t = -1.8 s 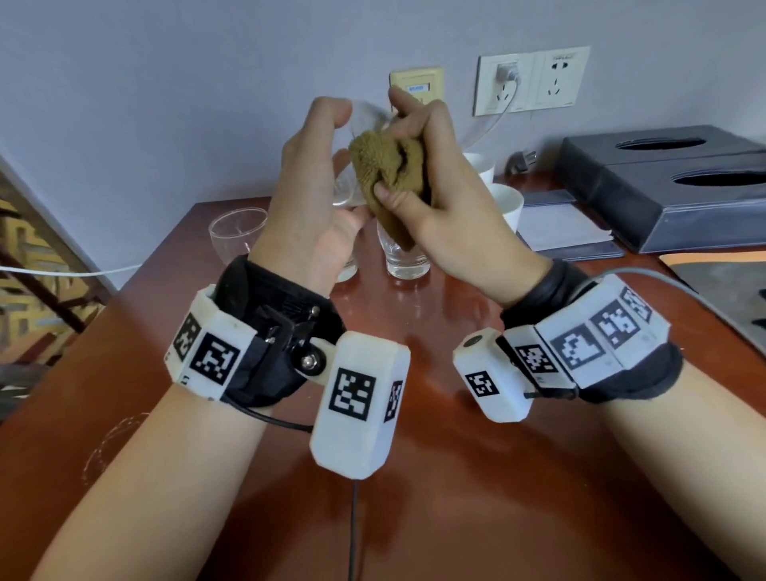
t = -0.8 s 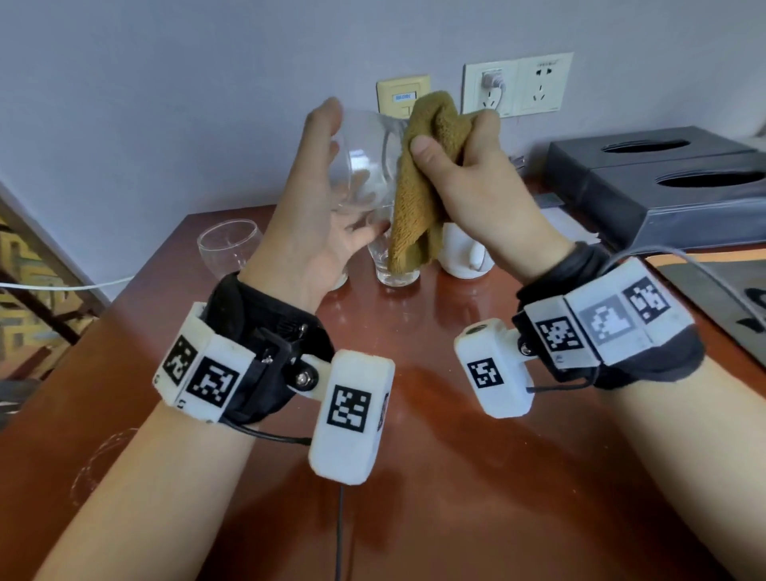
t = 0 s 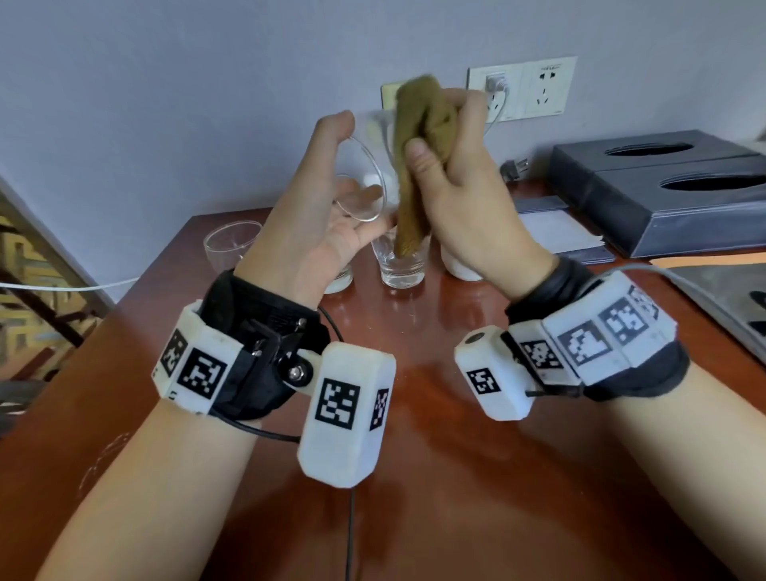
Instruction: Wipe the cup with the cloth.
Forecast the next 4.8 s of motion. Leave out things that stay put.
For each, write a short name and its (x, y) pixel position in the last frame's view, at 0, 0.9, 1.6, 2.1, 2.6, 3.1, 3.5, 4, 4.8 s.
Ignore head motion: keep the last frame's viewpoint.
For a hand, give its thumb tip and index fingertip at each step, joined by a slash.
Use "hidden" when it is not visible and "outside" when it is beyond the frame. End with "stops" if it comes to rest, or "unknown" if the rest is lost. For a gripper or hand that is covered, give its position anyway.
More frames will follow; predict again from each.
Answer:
clear drinking glass: (369, 165) (395, 158) (360, 190) (366, 191) (387, 162) (393, 163) (360, 183) (405, 152) (358, 180)
olive-yellow cloth: (419, 144) (455, 156) (389, 154) (394, 147) (450, 152) (451, 124) (386, 141) (476, 117) (387, 137)
left hand: (361, 116)/(375, 153) (358, 113)/(382, 154) (365, 124)/(399, 161) (373, 134)/(399, 176) (353, 128)/(399, 177) (366, 135)/(403, 176) (373, 116)/(407, 160) (360, 121)/(433, 179) (368, 117)/(415, 158)
right hand: (407, 137)/(427, 111) (459, 99)/(477, 102) (382, 178)/(384, 121) (392, 173)/(393, 116) (452, 112)/(469, 103) (429, 120)/(446, 83) (381, 177)/(380, 115) (475, 86)/(488, 72) (387, 177)/(378, 103)

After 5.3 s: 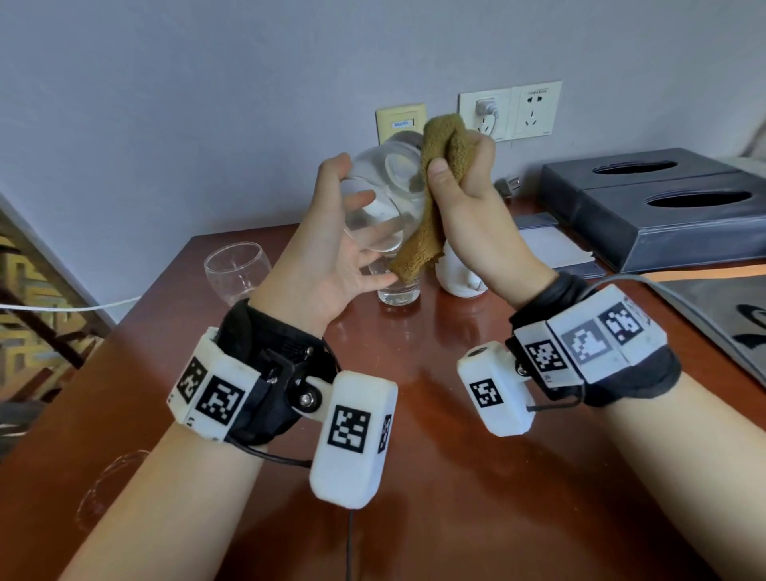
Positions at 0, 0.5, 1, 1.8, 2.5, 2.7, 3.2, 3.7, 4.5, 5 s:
clear drinking glass: (384, 192) (376, 194) (364, 187) (393, 177) (367, 172) (393, 191) (364, 176) (383, 181) (431, 243) (354, 187)
olive-yellow cloth: (433, 192) (431, 164) (419, 165) (451, 232) (405, 198) (447, 207) (413, 204) (438, 248) (479, 235) (442, 269)
left hand: (359, 160)/(392, 196) (354, 139)/(392, 201) (351, 157)/(381, 193) (407, 200)/(322, 103) (345, 129)/(357, 121) (382, 150)/(372, 124) (360, 154)/(343, 113) (409, 208)/(347, 109) (452, 297)/(435, 177) (398, 224)/(332, 83)
right hand: (435, 155)/(440, 138) (422, 156)/(436, 130) (413, 159)/(422, 131) (436, 134)/(406, 145) (407, 151)/(380, 113) (451, 119)/(425, 109) (387, 182)/(392, 147) (426, 158)/(394, 168) (440, 137)/(411, 161) (400, 191)/(376, 213)

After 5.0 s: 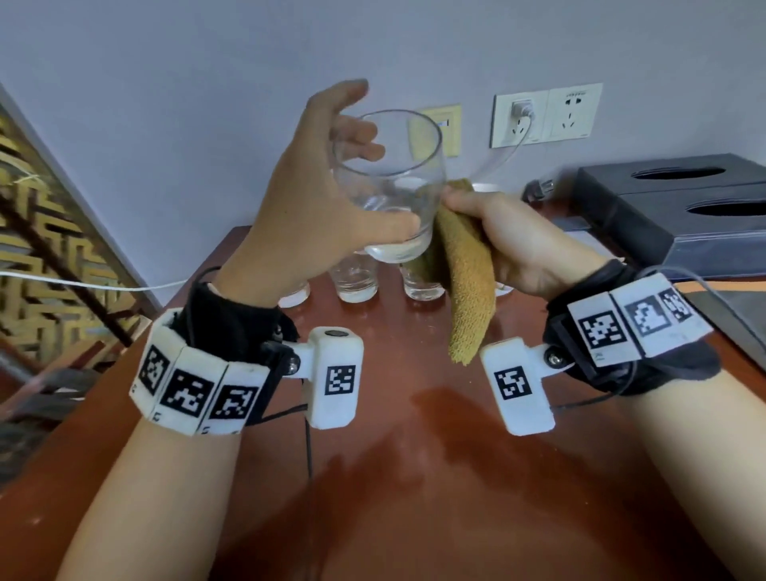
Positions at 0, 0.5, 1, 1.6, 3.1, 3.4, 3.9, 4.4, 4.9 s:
clear drinking glass: (390, 186) (269, 201) (165, 286) (251, 200) (293, 226) (293, 226) (299, 226) stops
olive-yellow cloth: (467, 266) (408, 229) (370, 266) (408, 178) (434, 339) (432, 354) stops
left hand: (428, 220)/(374, 90) (301, 204)/(220, 93) (201, 274)/(141, 190) (263, 212)/(261, 160) (278, 198)/(285, 185) (268, 208)/(272, 201) (279, 214)/(273, 186) (292, 231)/(295, 204) (292, 232)/(290, 200)
right hand: (430, 191)/(408, 210) (382, 151)/(363, 177) (324, 219)/(332, 205) (369, 170)/(356, 166) (374, 304)/(379, 294) (382, 300)/(376, 291) (361, 199)/(362, 181) (356, 217)/(355, 201) (346, 200)/(352, 185)

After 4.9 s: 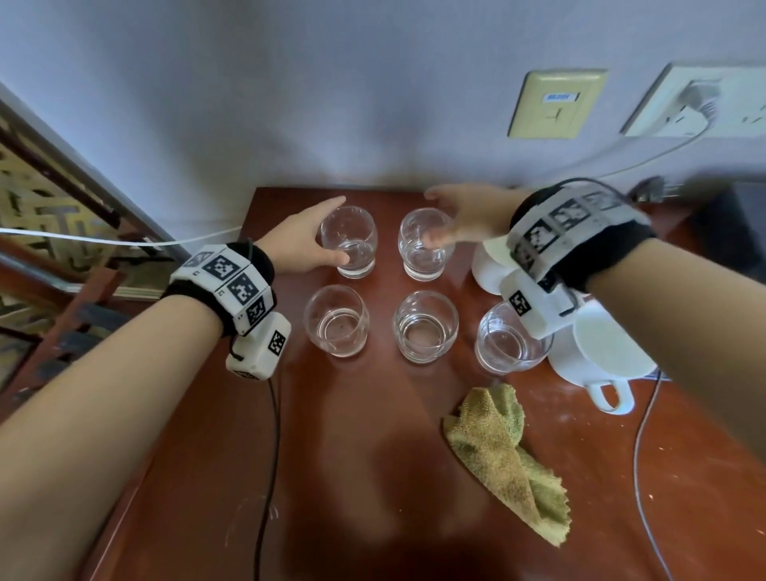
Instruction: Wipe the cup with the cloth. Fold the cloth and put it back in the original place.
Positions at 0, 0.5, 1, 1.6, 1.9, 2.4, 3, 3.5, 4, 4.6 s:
olive-yellow cloth: (505, 459) (505, 459) (505, 459) (505, 459) (505, 459) (534, 473) outside hidden hidden hidden
left hand: (347, 260)/(339, 198) (410, 290)/(407, 231) (439, 361)/(456, 289) (476, 372)/(473, 353) (471, 385)/(457, 368) (511, 435)/(483, 420) unknown
right hand: (422, 240)/(426, 195) (543, 263)/(556, 200) (529, 263)/(536, 206) (527, 421)/(531, 408) (515, 479)/(526, 415) (555, 459)/(548, 449) outside unknown

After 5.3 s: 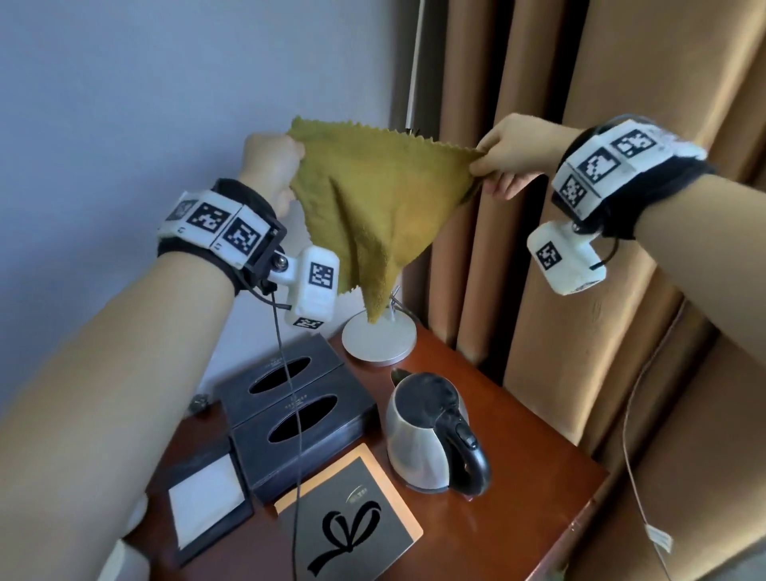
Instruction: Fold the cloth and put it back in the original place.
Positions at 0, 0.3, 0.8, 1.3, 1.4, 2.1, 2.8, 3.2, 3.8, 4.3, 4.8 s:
olive-yellow cloth: (377, 204) (392, 231) (442, 249) (411, 228) (412, 231) (433, 235) (432, 259) (406, 243) (430, 264) (381, 239) (346, 232)
left hand: (300, 156)/(312, 147) (322, 157)/(330, 160) (403, 168)/(424, 162) (384, 154)/(406, 146) (390, 154)/(413, 144) (433, 167)/(388, 167) (363, 274)/(364, 272) (326, 284)/(329, 287) (433, 225)/(423, 221) (348, 165)/(351, 170) (287, 157)/(315, 162)
right hand: (474, 170)/(473, 179) (465, 173)/(474, 179) (424, 140)/(407, 145) (405, 140)/(400, 121) (395, 141)/(393, 105) (400, 112)/(409, 107) (477, 143)/(482, 149) (449, 133)/(453, 146) (455, 153)/(454, 156) (414, 138)/(402, 145) (365, 150)/(362, 160)

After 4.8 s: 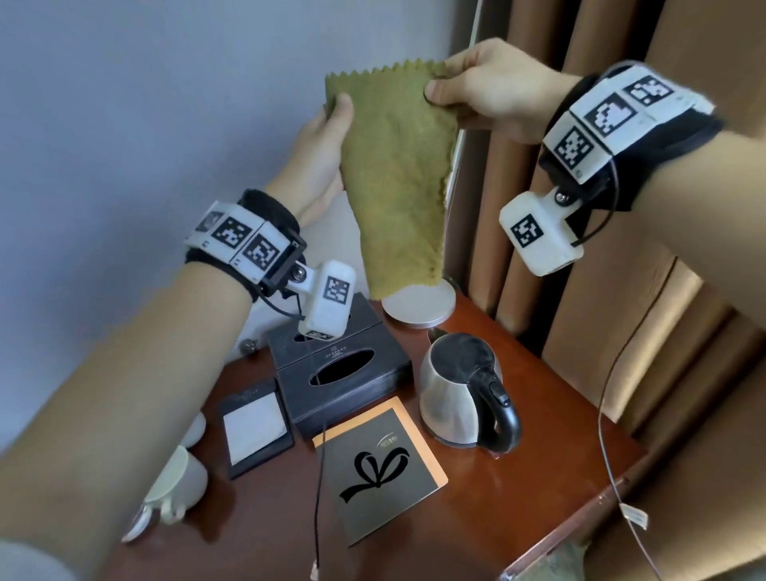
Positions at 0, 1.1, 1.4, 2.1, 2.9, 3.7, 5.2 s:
olive-yellow cloth: (397, 177) (413, 249) (410, 198) (403, 142) (454, 176) (459, 308) (462, 340)
left hand: (345, 99)/(371, 108) (399, 210)/(374, 186) (380, 173)/(372, 138) (359, 88)/(376, 78) (421, 180)/(424, 176) (434, 310)/(434, 311) (426, 332)/(425, 339)
right hand: (423, 91)/(419, 102) (444, 200)/(462, 182) (443, 166)/(439, 147) (415, 150)/(415, 149) (471, 154)/(465, 154) (464, 303)/(470, 301) (471, 334)/(477, 322)

